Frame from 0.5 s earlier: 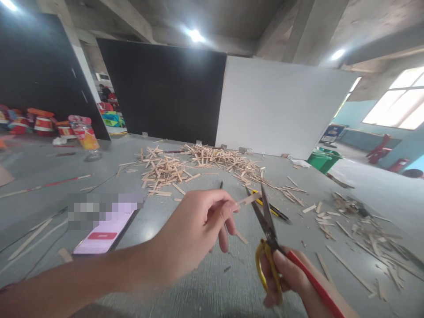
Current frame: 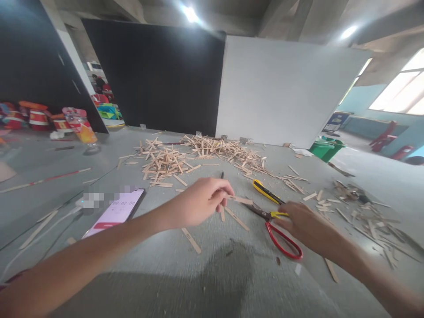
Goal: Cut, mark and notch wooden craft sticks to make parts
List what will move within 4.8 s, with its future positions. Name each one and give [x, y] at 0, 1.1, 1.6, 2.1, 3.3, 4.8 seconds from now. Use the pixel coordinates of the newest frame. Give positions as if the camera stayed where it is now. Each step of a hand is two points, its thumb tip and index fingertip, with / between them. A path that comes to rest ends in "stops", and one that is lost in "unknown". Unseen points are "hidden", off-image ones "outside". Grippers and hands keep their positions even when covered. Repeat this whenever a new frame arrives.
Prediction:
short wooden craft stick piece: [241, 201] [247, 204] [254, 206] [251, 208] [246, 220] [241, 218]
wooden craft stick: [237, 219] [238, 219] [236, 201] [241, 206] [239, 218] [234, 214]
left hand: [225, 194]/[234, 203] [228, 213]/[230, 203] [233, 207]/[232, 202] [245, 217]/[240, 217] [243, 220]/[242, 223] [235, 215]/[238, 211]
right hand: [273, 216]/[276, 219] [263, 214]/[255, 214] [262, 211]/[255, 206] [263, 216]/[253, 213] [249, 227]/[246, 230] [259, 230]/[247, 221]

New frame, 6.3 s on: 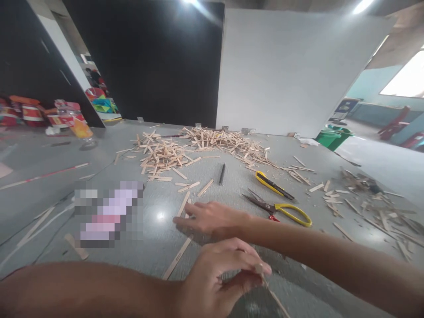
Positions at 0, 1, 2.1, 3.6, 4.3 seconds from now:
wooden craft stick: [275, 298] [239, 217] [240, 226] [248, 248] [249, 246]
wooden craft stick: [186, 216] [236, 193] [236, 199] [240, 219] [239, 219]
left hand: [267, 278]/[279, 287] [236, 213]/[243, 206] [234, 214]/[239, 224] [234, 229]/[245, 233] [236, 225]/[235, 209]
right hand: [194, 224]/[181, 222] [257, 203]/[247, 198] [269, 219]/[252, 203] [247, 223]/[242, 223] [243, 225]/[242, 226]

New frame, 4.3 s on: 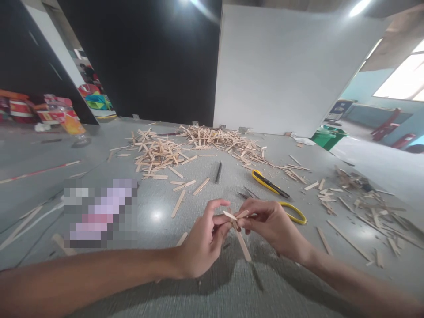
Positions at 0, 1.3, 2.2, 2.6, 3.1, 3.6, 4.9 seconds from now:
wooden craft stick: [242, 245] [240, 238] [232, 234] [233, 237] [233, 233] [228, 225] [225, 220]
wooden craft stick: [233, 217] [231, 211] [228, 212] [228, 213] [226, 211] [243, 193] [240, 206]
left hand: [230, 223]/[229, 208] [232, 216]/[234, 217] [231, 212]/[232, 216] [232, 212]/[233, 218] [230, 210]/[231, 214] [224, 206]/[228, 207] [235, 199]/[244, 203]
right hand: [237, 224]/[236, 224] [234, 219]/[235, 223] [235, 214]/[234, 220] [235, 213]/[238, 227] [238, 211]/[235, 215] [250, 194]/[253, 206] [246, 205]/[243, 209]

